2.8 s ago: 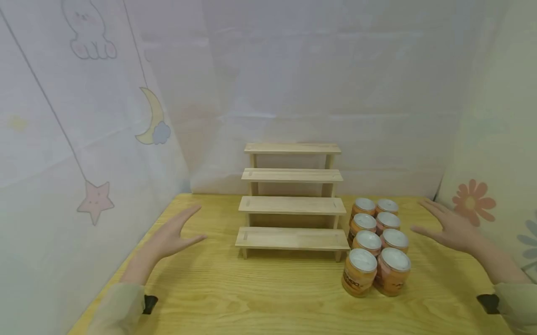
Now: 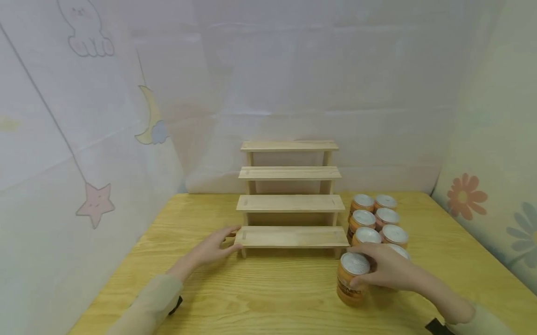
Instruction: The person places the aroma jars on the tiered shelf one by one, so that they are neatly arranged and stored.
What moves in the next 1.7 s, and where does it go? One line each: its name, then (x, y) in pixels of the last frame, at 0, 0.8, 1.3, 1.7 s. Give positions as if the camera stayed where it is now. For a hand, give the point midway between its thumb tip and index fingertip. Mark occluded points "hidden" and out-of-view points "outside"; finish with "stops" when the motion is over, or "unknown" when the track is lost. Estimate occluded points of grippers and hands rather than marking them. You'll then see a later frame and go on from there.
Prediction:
orange aroma jar: (352, 278) (344, 204) (326, 164) (307, 145)
right hand: (341, 267) (337, 190) (319, 147) (300, 130)

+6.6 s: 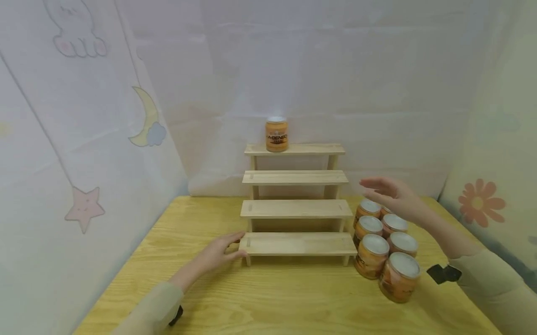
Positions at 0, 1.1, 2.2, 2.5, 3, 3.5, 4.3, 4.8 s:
orange aroma jar: (400, 277) (399, 279) (398, 280) (398, 280) (400, 282) (403, 272) (385, 211) (358, 164)
right hand: (356, 188) (392, 262) (392, 271) (391, 273) (391, 273) (398, 261) (384, 200) (355, 154)

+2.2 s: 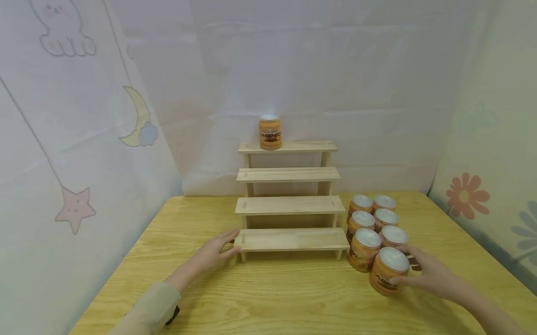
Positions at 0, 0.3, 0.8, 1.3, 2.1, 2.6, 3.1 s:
orange aroma jar: (389, 271) (389, 271) (392, 273) (394, 263) (376, 204) (349, 159) (326, 138)
right hand: (384, 263) (382, 265) (383, 265) (389, 252) (375, 194) (346, 150) (322, 129)

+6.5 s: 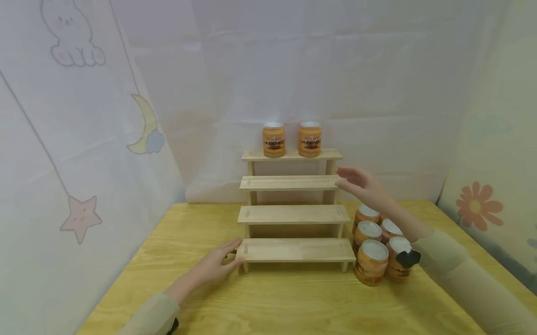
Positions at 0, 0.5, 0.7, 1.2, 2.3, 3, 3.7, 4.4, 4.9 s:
orange aroma jar: (371, 262) (371, 262) (371, 262) (371, 264) (375, 275) (373, 277) (376, 278) (372, 246) (350, 218)
right hand: (331, 176) (351, 209) (358, 222) (361, 247) (365, 262) (364, 265) (371, 266) (368, 232) (344, 204)

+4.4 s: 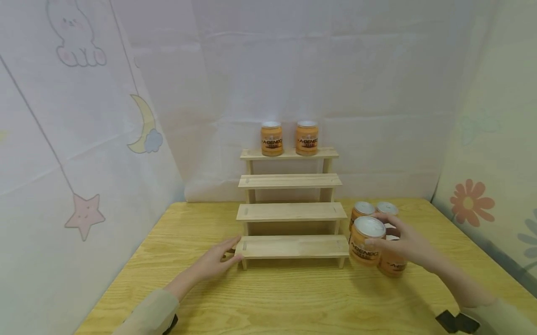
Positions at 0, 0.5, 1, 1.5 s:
orange aroma jar: (367, 241) (346, 213) (317, 190) (296, 171)
right hand: (363, 228) (340, 200) (312, 174) (291, 157)

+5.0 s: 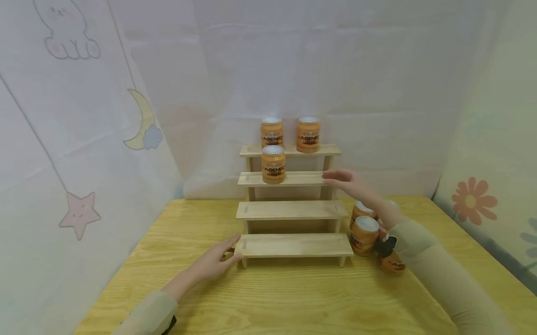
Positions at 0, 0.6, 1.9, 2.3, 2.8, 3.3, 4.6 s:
orange aroma jar: (392, 261) (392, 261) (396, 260) (395, 260) (395, 261) (396, 251) (349, 181)
right hand: (318, 178) (353, 203) (384, 241) (388, 249) (387, 250) (387, 236) (343, 169)

